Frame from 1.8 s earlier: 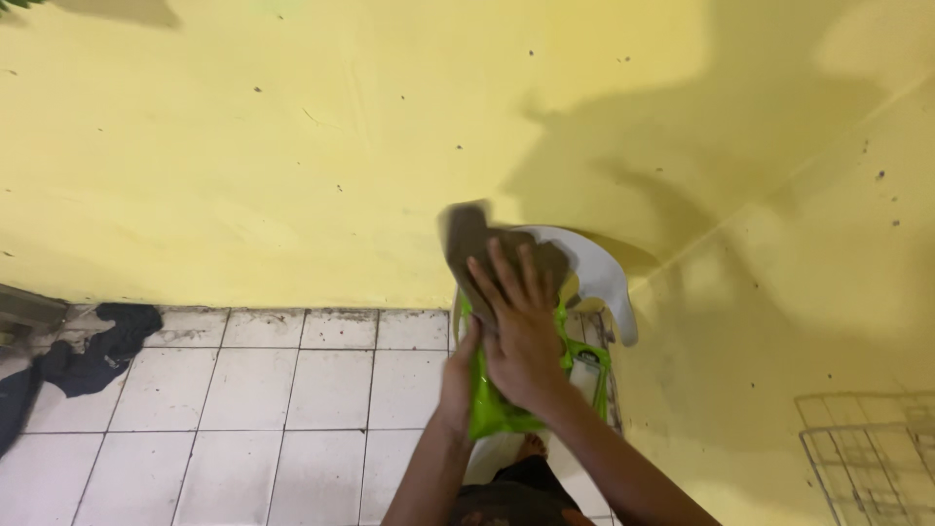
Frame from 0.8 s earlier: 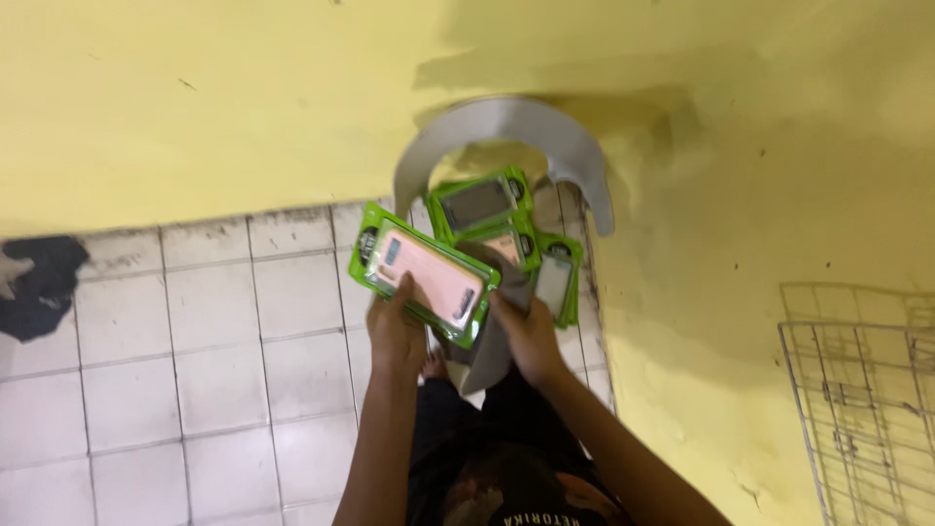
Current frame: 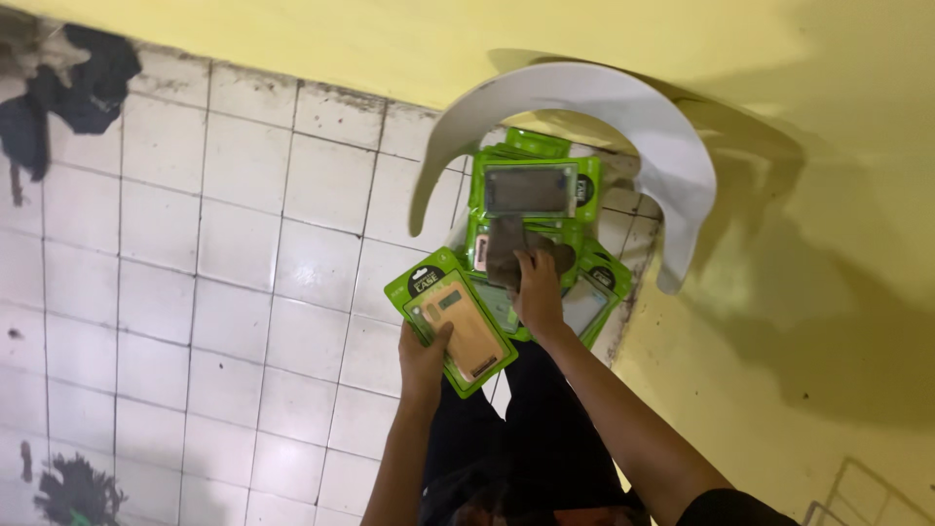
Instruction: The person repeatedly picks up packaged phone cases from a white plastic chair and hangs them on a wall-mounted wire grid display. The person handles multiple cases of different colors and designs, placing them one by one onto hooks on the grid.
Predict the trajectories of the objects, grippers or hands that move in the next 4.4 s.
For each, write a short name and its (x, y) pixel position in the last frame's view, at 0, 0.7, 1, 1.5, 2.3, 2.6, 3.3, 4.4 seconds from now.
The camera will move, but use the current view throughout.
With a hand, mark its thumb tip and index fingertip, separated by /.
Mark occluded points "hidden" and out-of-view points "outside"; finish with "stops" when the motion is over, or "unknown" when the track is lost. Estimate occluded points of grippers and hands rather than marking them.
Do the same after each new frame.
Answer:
gray-brown wiping cloth: (519, 254) (551, 251) stops
pink phone case in green packaging: (453, 323) (347, 360) (208, 400) outside hidden hidden hidden hidden
left hand: (450, 326)/(435, 312) (296, 367)/(310, 341) (134, 427)/(156, 387) outside unknown
right hand: (509, 287)/(517, 249) (359, 329)/(369, 314) (180, 407)/(186, 384) outside unknown

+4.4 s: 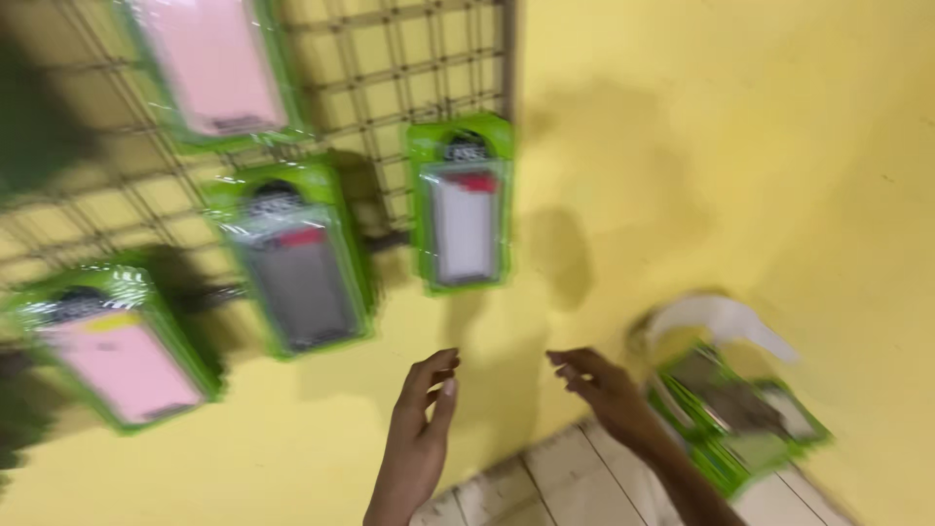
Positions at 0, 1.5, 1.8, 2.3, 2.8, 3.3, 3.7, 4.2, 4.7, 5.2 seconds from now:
gray-brown wiping cloth: (738, 406) (738, 406) (738, 406) (755, 396) (817, 384) (876, 399) (893, 416) (907, 377) (863, 340) (827, 275)
pale green phone case in green packaging: (767, 425) (767, 425) (767, 425) (767, 425) (767, 425) (767, 425) (790, 414) (835, 385) (889, 342) (892, 326)
left hand: (453, 377)/(457, 351) (742, 382)/(721, 380) (753, 396)/(732, 401) (756, 385)/(747, 390) (823, 322)/(815, 324) (817, 408)/(777, 373) (811, 432)/(782, 400) (867, 393)/(813, 369) (895, 341)/(892, 328) (896, 318)/(914, 307)
right hand: (567, 373)/(553, 359) (857, 366)/(843, 377) (848, 354)/(838, 369) (822, 351)/(816, 363) (833, 357)/(826, 358) (902, 349)/(887, 361) (911, 369)/(899, 380) (934, 341)/(903, 337) outside/(930, 264) outside/(919, 245)

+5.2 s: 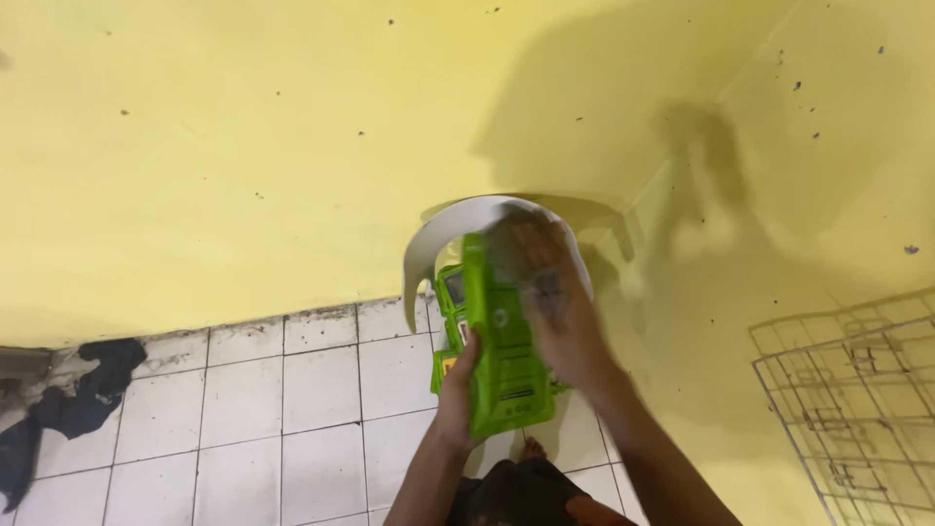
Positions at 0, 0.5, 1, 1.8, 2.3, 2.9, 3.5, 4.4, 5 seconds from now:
gray-brown wiping cloth: (519, 251) (425, 392) (434, 380) (377, 380) (474, 347) (522, 291) (515, 319) (416, 367) hidden
pale green phone case in green packaging: (504, 336) (418, 328) (453, 380) (394, 382) (475, 330) (495, 361) (488, 370) (184, 458) outside
left hand: (471, 329)/(525, 325) (389, 328)/(433, 310) (442, 360)/(472, 335) (374, 357)/(411, 322) (441, 333)/(477, 322) (482, 367)/(483, 366) (481, 375)/(480, 373) (151, 485)/(188, 485) outside
right hand: (526, 293)/(528, 251) (458, 452)/(448, 390) (456, 421)/(464, 373) (393, 423)/(383, 367) (492, 407)/(466, 369) (530, 333)/(518, 302) (526, 374)/(515, 333) (241, 423)/(281, 440) outside/(53, 354)

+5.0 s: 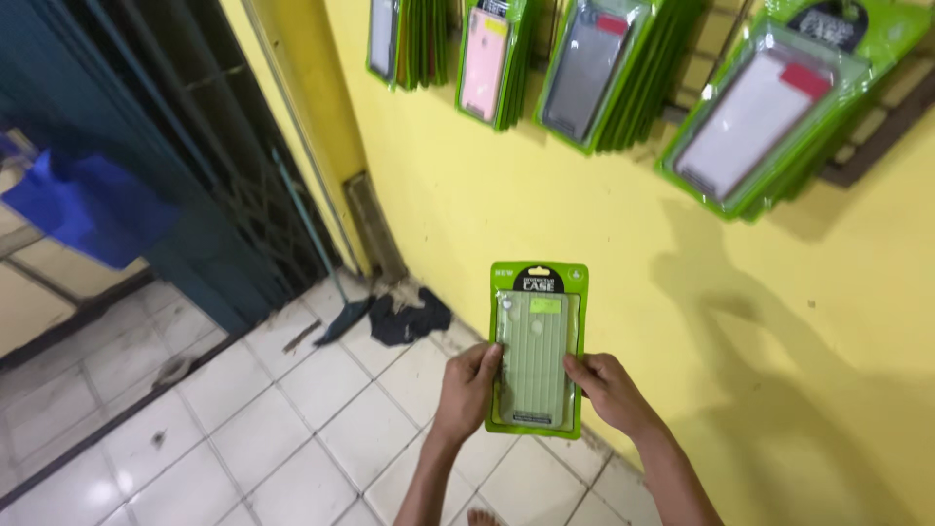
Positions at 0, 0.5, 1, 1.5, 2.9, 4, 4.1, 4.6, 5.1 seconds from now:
pale green phone case in green packaging: (535, 349) outside outside outside outside hidden hidden hidden hidden
left hand: (498, 345)/(505, 363) outside outside outside outside outside outside outside outside
right hand: (563, 355)/(574, 387) outside/(699, 21) outside outside outside outside outside outside outside

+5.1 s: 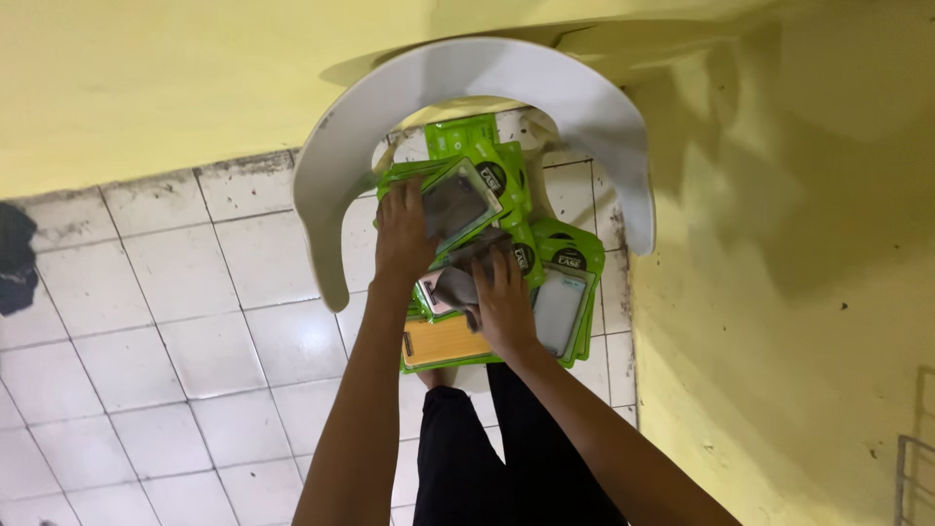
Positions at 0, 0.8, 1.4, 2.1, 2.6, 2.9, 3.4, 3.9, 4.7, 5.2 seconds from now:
gray-brown wiping cloth: (470, 278) (480, 335) outside outside (309, 523) outside outside outside (266, 417) (527, 213)
dark gray phone case in green packaging: (450, 206) (405, 379) (356, 379) (187, 488) (131, 416) (178, 506) (184, 520) (188, 475) (347, 385) (405, 350)
left hand: (436, 237)/(415, 174) (342, 457)/(360, 365) (224, 454)/(295, 438) outside outside outside outside outside outside/(224, 491) (330, 402)/(369, 368)
right hand: (469, 309)/(476, 258) (478, 387)/(481, 344) outside outside outside outside unknown

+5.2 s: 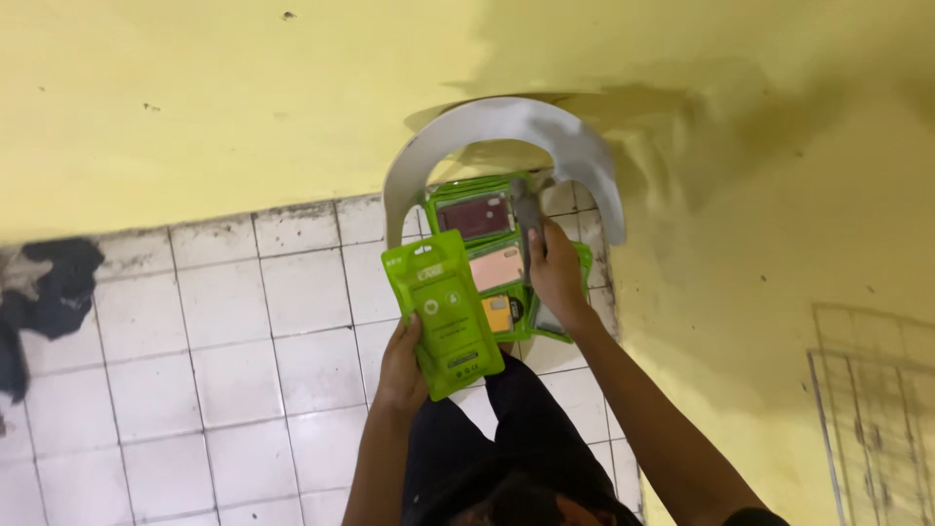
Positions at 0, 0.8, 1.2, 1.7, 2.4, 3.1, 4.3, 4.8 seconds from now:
gray-brown wiping cloth: (529, 219) (495, 237) (490, 235) (490, 235) hidden hidden hidden hidden
dark gray phone case in green packaging: (443, 314) (431, 328) (265, 354) outside outside hidden hidden hidden
left hand: (414, 314)/(435, 299) (404, 333)/(421, 320) (312, 410)/(246, 369) outside outside unknown
right hand: (531, 228)/(533, 224) (472, 258)/(479, 230) (270, 383)/(285, 358) outside outside unknown

